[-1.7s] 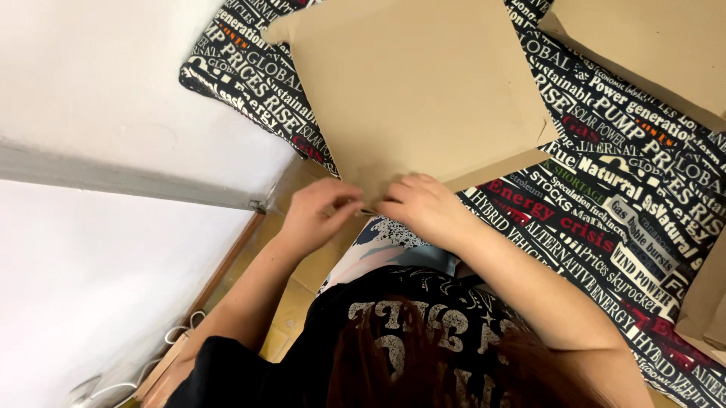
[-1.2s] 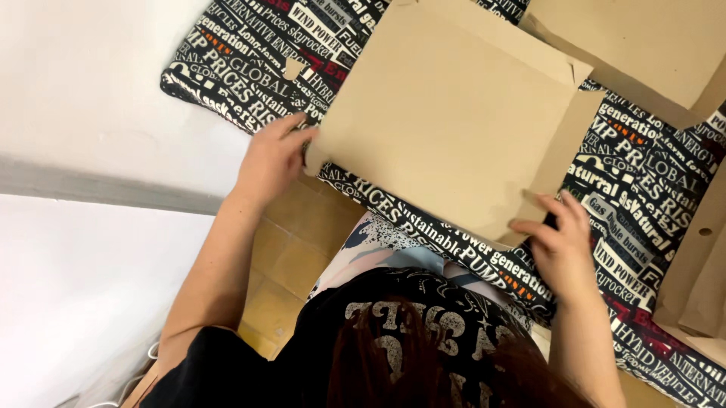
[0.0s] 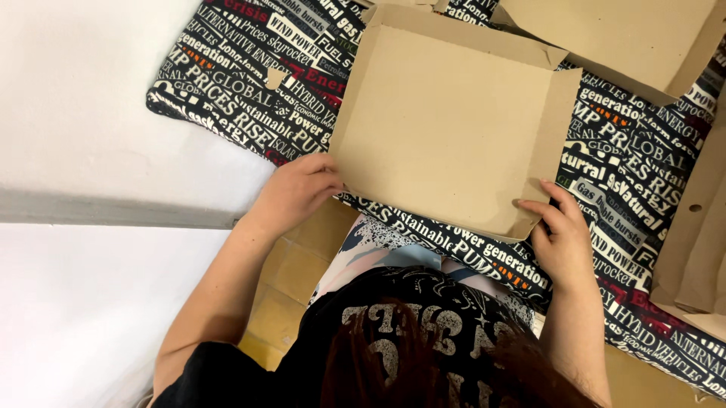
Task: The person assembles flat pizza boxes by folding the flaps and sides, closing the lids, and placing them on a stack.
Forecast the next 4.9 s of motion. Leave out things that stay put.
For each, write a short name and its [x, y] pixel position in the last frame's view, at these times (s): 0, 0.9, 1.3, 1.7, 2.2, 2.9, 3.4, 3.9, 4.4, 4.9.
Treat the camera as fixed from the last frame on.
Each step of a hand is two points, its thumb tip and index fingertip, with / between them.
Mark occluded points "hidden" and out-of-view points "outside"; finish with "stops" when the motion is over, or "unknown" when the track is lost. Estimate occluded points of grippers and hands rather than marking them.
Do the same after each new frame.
cardboard pizza box base tray: [451, 122] [449, 136] [447, 137] [447, 145] [452, 172] [509, 170] stops
cardboard pizza box lid with finger hole: [613, 32] [613, 32] [613, 32] [613, 32] [613, 32] [613, 32] outside outside outside [643, 60]
left hand: [338, 188]/[338, 188] [346, 46]/[345, 36] [367, 15]/[372, 26] [364, 34]/[379, 35] [398, 49]/[403, 38] [497, 21]/[497, 9] outside/[499, 3] outside outside outside
right hand: [545, 226]/[521, 203] [553, 211]/[566, 185] [557, 210]/[566, 186] [556, 212]/[561, 189] [564, 249]/[562, 234] [695, 136]/[699, 128] [690, 73]/[686, 76] outside outside [698, 61]/[717, 55]

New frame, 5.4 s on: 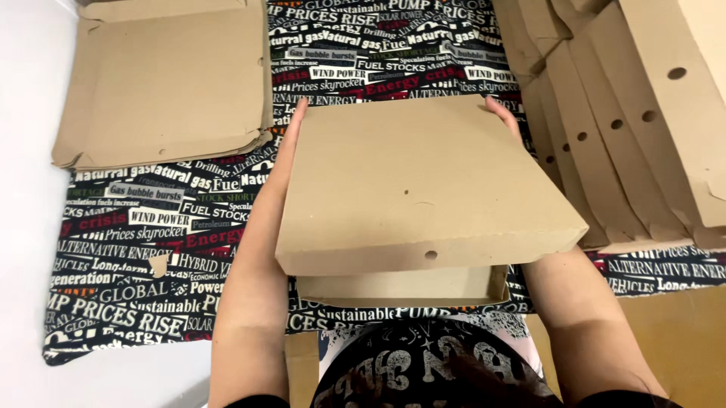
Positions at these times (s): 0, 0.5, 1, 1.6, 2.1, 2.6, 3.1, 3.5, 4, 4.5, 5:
cardboard pizza box lid with finger hole: [414, 181] [417, 192] [393, 218] [390, 212] [390, 218] [379, 214] [365, 211] [357, 209] [362, 208] [364, 209] [377, 216]
left hand: [312, 122]/[302, 97] [327, 152]/[307, 104] [300, 171]/[288, 142] [289, 170]/[286, 154] [290, 174]/[291, 162] [281, 170]/[294, 169] [284, 171]/[280, 145] [279, 166]/[270, 143] [280, 162]/[266, 142] [276, 161]/[274, 150] [309, 114]/[292, 118]
right hand: [483, 129]/[496, 105] [494, 151]/[509, 117] [481, 186]/[491, 150] [481, 190]/[494, 157] [480, 173]/[493, 146] [471, 177]/[489, 145] [466, 156]/[474, 172] [458, 175]/[462, 145] [468, 185]/[471, 149] [465, 189]/[470, 150] [471, 190]/[474, 153]

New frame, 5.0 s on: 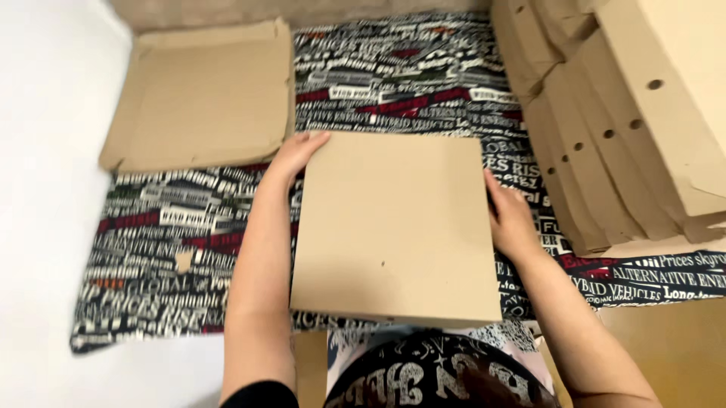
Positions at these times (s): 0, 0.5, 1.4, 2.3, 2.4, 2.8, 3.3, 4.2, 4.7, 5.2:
cardboard pizza box lid with finger hole: [395, 224] [398, 237] [397, 228] [404, 241] [408, 248] [423, 238] [419, 235] [369, 180] [422, 192] outside
left hand: [334, 131]/[317, 136] [339, 139]/[335, 148] [330, 149]/[316, 134] [310, 277]/[287, 259] [310, 271]/[300, 259] [381, 303]/[365, 266] [335, 265]/[319, 248] [281, 249]/[263, 209] [284, 206]/[296, 164] [326, 196]/[353, 189]
right hand: [484, 204]/[487, 169] [481, 203]/[485, 167] [496, 203]/[484, 172] [508, 295]/[520, 250] [517, 293]/[533, 251] [536, 285]/[507, 260] [558, 289]/[535, 258] [535, 298]/[512, 247] [601, 273]/[565, 232] outside

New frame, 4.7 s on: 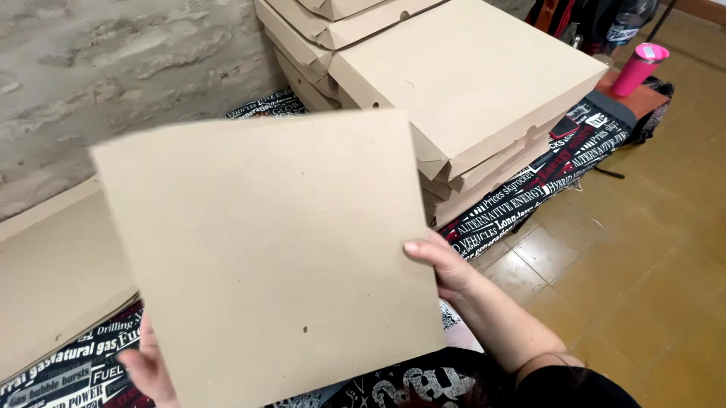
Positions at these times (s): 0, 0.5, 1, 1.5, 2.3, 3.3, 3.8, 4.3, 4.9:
cardboard pizza box lid with finger hole: [278, 255] [570, 60] [474, 71] [459, 74] [461, 75] [454, 89] [455, 88] [467, 77] [462, 85]
left hand: [147, 336]/[151, 292] [196, 303]/[223, 283] [224, 301]/[249, 281] [273, 286]/[276, 270] [455, 179]/[405, 130] [474, 184]/[402, 145] [429, 137]/[383, 112] [413, 144]/[386, 109] [434, 147]/[389, 117]
right hand: [408, 249]/[385, 230] [652, 139]/[631, 99] [587, 93]/[543, 71] [555, 125]/[551, 129] [559, 123]/[575, 104] [623, 45]/[585, 32] [626, 35]/[580, 33] [636, 34]/[585, 27] [634, 37]/[583, 34]

